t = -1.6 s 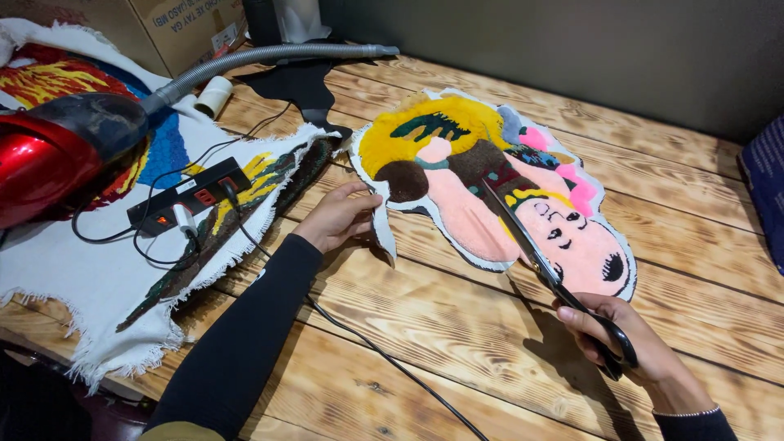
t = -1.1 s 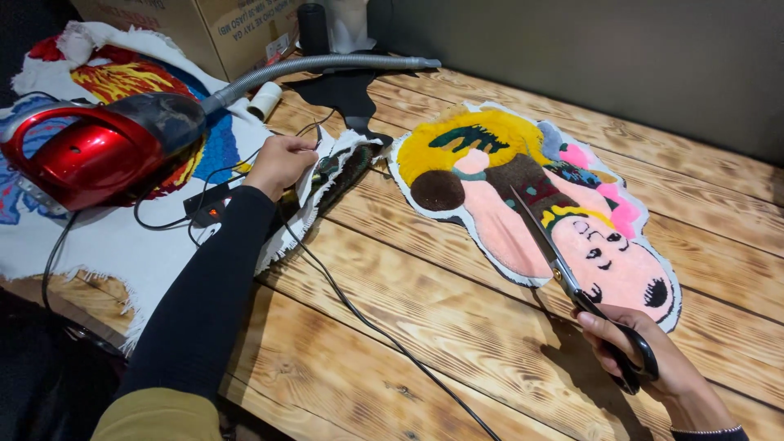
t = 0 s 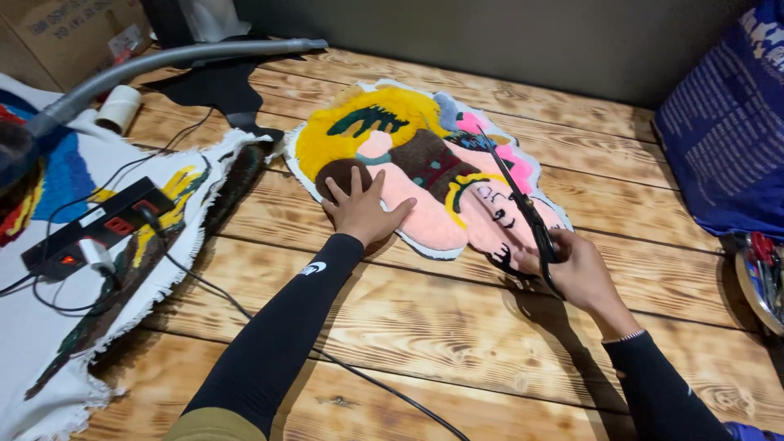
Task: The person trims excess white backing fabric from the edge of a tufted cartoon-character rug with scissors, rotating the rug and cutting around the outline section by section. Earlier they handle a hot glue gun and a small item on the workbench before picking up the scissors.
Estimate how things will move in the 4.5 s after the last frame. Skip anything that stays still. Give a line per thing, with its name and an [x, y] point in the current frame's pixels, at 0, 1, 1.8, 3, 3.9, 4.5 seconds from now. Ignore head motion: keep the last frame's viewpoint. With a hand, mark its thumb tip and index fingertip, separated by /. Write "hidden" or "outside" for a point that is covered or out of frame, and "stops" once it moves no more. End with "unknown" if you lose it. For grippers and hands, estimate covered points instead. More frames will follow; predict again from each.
black-handled scissors: [527, 211] [532, 215] [537, 226] [605, 292] [587, 290] [583, 286]
tufted cartoon-character rug: [423, 169] [464, 171] [464, 182] [468, 175] stops
left hand: [414, 206]/[381, 172] [463, 269]/[469, 225] [425, 242]/[423, 249] [457, 240]/[437, 211] [459, 240]/[444, 215] [459, 237]/[445, 212]
right hand: [519, 258]/[529, 252] [513, 258]/[549, 235] [528, 270]/[540, 248] [649, 332]/[626, 305] [614, 335]/[613, 310] [609, 334]/[591, 304]

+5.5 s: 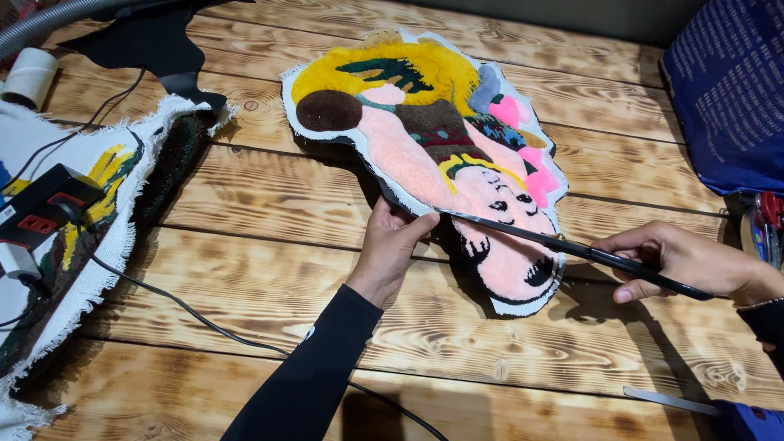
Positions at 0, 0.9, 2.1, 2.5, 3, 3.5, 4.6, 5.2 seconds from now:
left hand: [436, 216]/[420, 182] [433, 215]/[418, 180] [443, 212]/[428, 176] [445, 212]/[430, 176] [447, 211]/[430, 176] [446, 205]/[436, 181] [440, 203]/[440, 190] [441, 205]/[444, 190]
right hand: [606, 301]/[587, 252] [631, 300]/[612, 250] [615, 310]/[607, 267] [600, 311]/[592, 268] [600, 310]/[584, 265] [611, 315]/[593, 272] [629, 303]/[593, 271] [618, 312]/[592, 264]

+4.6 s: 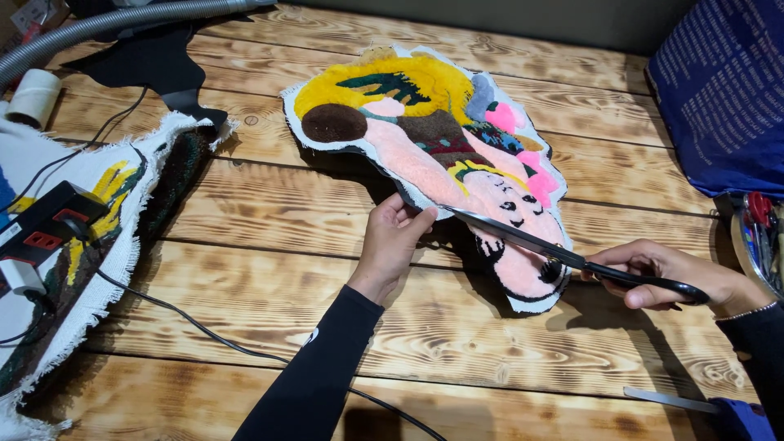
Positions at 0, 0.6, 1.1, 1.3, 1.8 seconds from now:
tufted cartoon-character rug: [436, 157] [438, 157] [439, 154] [440, 154] [447, 143]
left hand: [434, 210]/[434, 196] [435, 211]/[438, 196] [437, 209]/[439, 196] [439, 210]/[439, 196] [458, 191]/[460, 176]
right hand: [622, 303]/[587, 272] [612, 311]/[585, 266] [590, 313]/[574, 277] [608, 315]/[579, 273] [604, 313]/[584, 264]

